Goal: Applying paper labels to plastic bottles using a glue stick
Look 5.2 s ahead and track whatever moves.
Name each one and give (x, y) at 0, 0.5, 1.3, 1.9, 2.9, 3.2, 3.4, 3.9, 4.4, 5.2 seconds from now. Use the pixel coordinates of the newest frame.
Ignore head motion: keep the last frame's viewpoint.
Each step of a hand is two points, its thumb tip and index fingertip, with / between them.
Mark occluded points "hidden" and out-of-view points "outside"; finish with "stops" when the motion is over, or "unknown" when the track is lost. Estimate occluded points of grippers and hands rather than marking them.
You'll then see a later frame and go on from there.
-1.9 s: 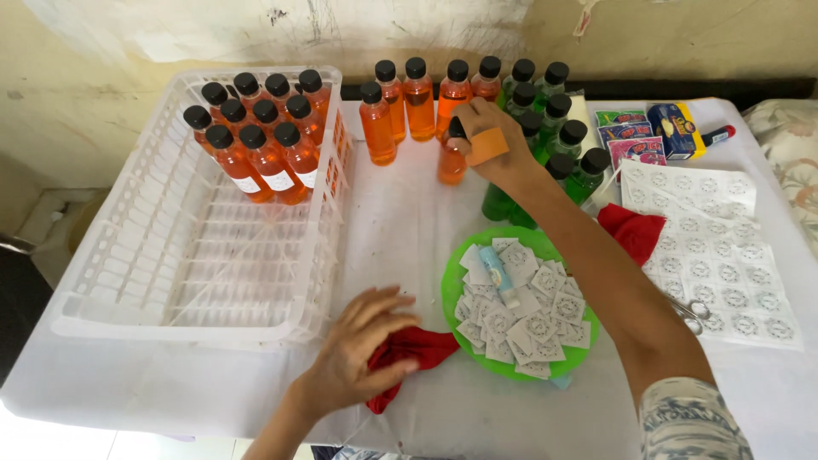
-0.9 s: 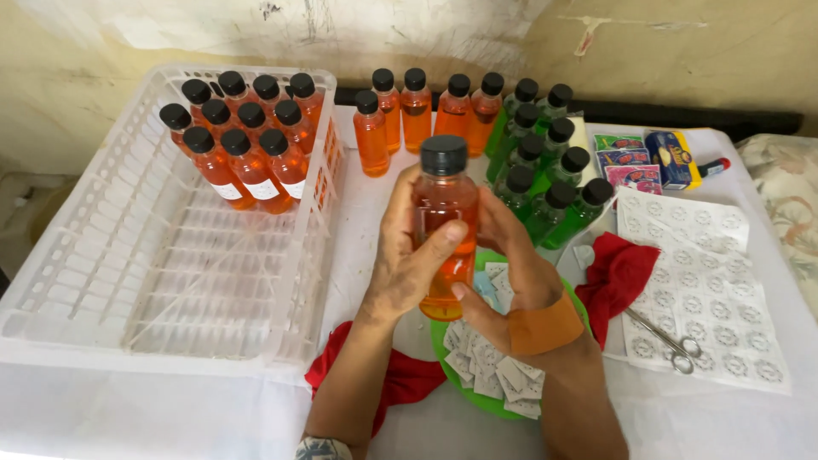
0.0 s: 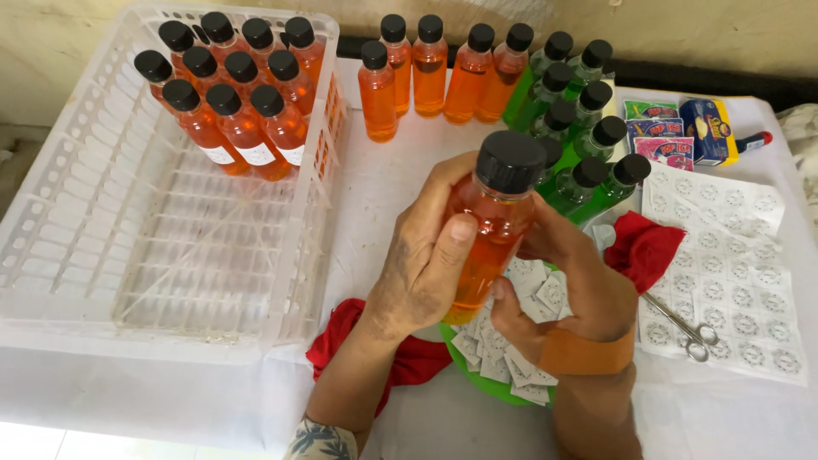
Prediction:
orange liquid bottle with black cap: (487, 230) (485, 227) (481, 222) (484, 226) (483, 226) (486, 230) (482, 224) (486, 231) (474, 229) (473, 221)
left hand: (463, 219)/(488, 159) (463, 214)/(488, 157) (453, 204)/(486, 153) (457, 210)/(487, 154) (453, 212)/(485, 154) (453, 215)/(490, 159) (450, 212)/(486, 154) (455, 228)/(486, 159) (427, 184)/(494, 170) (431, 188)/(483, 162)
right hand: (494, 283)/(541, 197) (485, 285)/(540, 195) (501, 264)/(536, 196) (493, 277)/(541, 196) (493, 278)/(539, 194) (514, 257)/(541, 199) (492, 277)/(537, 191) (497, 285)/(543, 199) (499, 279)/(531, 204) (502, 263)/(527, 198)

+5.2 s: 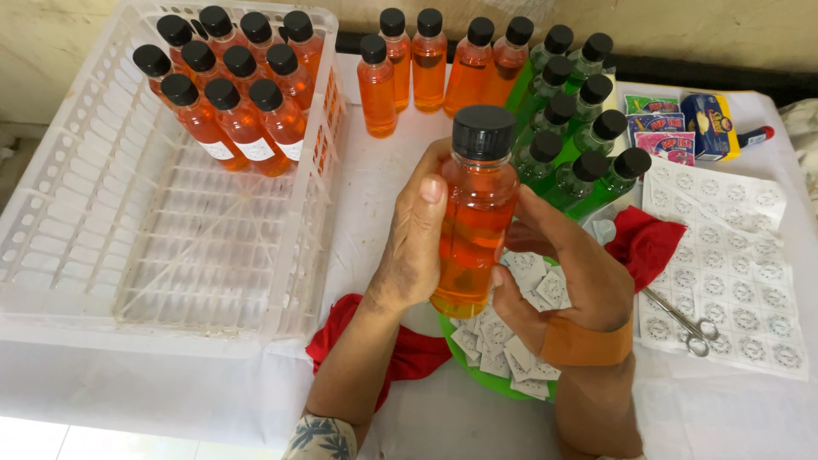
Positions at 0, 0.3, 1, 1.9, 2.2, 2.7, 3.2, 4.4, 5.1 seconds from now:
left hand: (432, 183)/(484, 157) (429, 180)/(482, 154) (438, 210)/(475, 150) (446, 218)/(483, 150) (446, 218)/(484, 149) (446, 215)/(484, 149) (451, 220)/(487, 152) (442, 214)/(486, 158) (433, 198)/(486, 160)
right hand: (504, 258)/(529, 193) (491, 266)/(528, 188) (504, 247)/(526, 199) (506, 262)/(538, 203) (503, 268)/(538, 201) (501, 268)/(537, 203) (513, 267)/(544, 204) (491, 277)/(534, 200) (492, 276)/(534, 201)

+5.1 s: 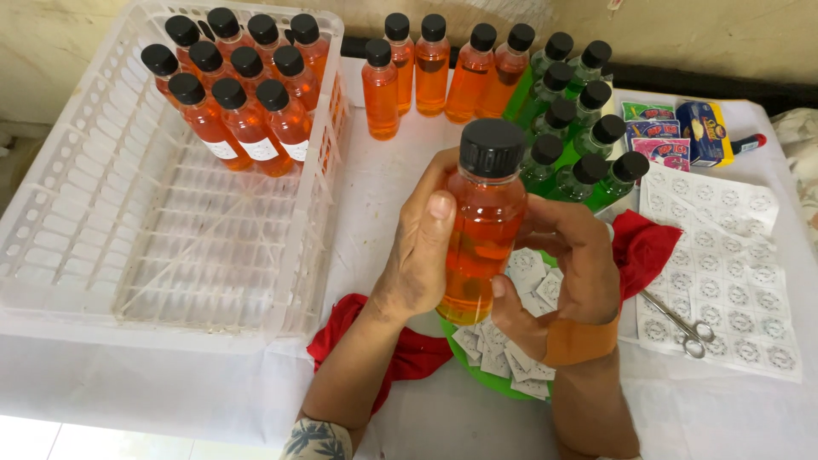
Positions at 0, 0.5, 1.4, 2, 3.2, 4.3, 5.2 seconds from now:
orange liquid bottle with black cap: (481, 224) (479, 221) (495, 213) (496, 209) (488, 233) (505, 227) (479, 227)
left hand: (439, 199)/(489, 163) (441, 189)/(494, 162) (486, 209)/(489, 154) (488, 212)/(491, 154) (447, 201)/(501, 176) (489, 234)/(504, 167) (441, 179)/(501, 167)
right hand: (494, 277)/(535, 204) (481, 273)/(534, 201) (487, 263)/(536, 196) (496, 261)/(541, 195) (521, 259)/(546, 209) (517, 267)/(555, 213) (510, 259)/(533, 196)

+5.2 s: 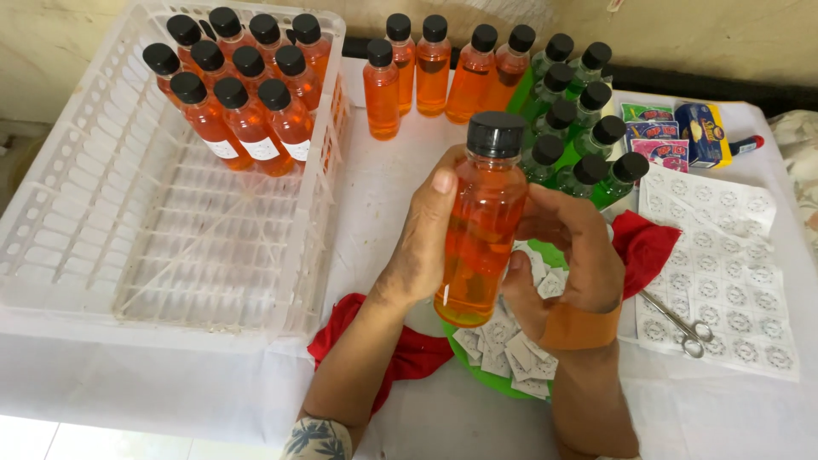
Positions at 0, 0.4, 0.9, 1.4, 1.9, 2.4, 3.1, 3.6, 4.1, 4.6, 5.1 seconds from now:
orange liquid bottle with black cap: (482, 222) (484, 226) (448, 227) (451, 228) (442, 174) (425, 161) (411, 185) (423, 185) stops
left hand: (444, 174)/(503, 164) (446, 181)/(505, 168) (393, 168)/(488, 156) (395, 169)/(491, 159) (480, 187)/(447, 114) (445, 181)/(424, 139) (428, 193)/(413, 142) (516, 225)/(502, 203) (536, 248)/(523, 223) (525, 238)/(513, 218) (517, 224)/(511, 216)
right hand: (512, 256)/(535, 193) (512, 257)/(540, 198) (534, 228)/(535, 185) (522, 240)/(535, 190) (562, 244)/(569, 214) (521, 210)/(543, 184) (508, 213)/(543, 178) (522, 213)/(567, 179) (527, 225)/(578, 192) (525, 216)/(583, 190) (525, 205)/(568, 194)

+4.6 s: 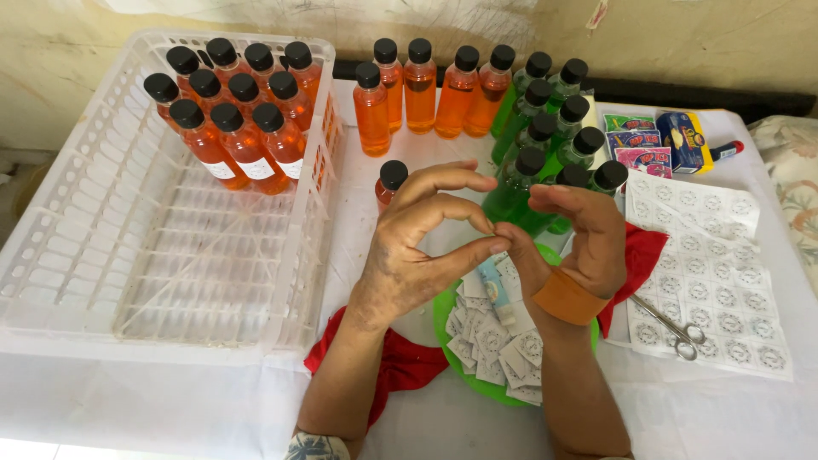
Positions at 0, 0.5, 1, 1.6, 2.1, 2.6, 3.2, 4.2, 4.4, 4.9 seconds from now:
left hand: (503, 244)/(490, 225) (495, 230)/(489, 223) (494, 234)/(492, 234) (488, 235)/(494, 241) (457, 225)/(474, 245) (455, 262)/(464, 261) (441, 260)/(443, 266) (338, 324)/(355, 333) (313, 310)/(357, 338) (275, 272)/(341, 323)
right hand: (504, 223)/(556, 197) (504, 213)/(543, 201) (501, 224)/(541, 192) (500, 237)/(528, 189) (493, 250)/(520, 196) (477, 264)/(511, 204) (548, 252)/(582, 203) (524, 298)/(512, 277) (517, 300)/(520, 274) (518, 307)/(519, 275)

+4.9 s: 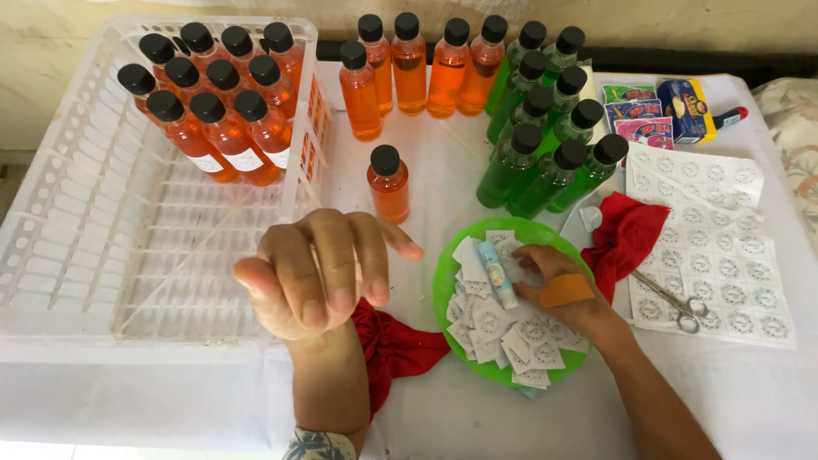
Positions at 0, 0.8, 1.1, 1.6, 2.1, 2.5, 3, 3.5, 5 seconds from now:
light blue glue stick: (497, 275) (497, 275) (497, 275) (497, 275) (497, 275) (497, 275) (497, 275) (497, 275) (626, 232)
white paper label with round logo: hidden hidden hidden hidden (561, 265) (520, 223) (502, 208) (536, 216) (535, 192)
left hand: (244, 272)/(318, 321) (284, 261)/(338, 290) (289, 247)/(343, 269) (353, 245)/(402, 262) (548, 283)/(529, 242) (506, 237)/(500, 234) (489, 220)/(490, 210) (506, 242)/(523, 178) (518, 208)/(542, 181)
right hand: (514, 288)/(514, 255) (518, 313)/(524, 269) (527, 314)/(522, 270) (561, 271)/(539, 240) (601, 225)/(625, 164) (578, 213)/(584, 172) (557, 236)/(527, 212) (543, 232)/(570, 180) (588, 228)/(636, 212)

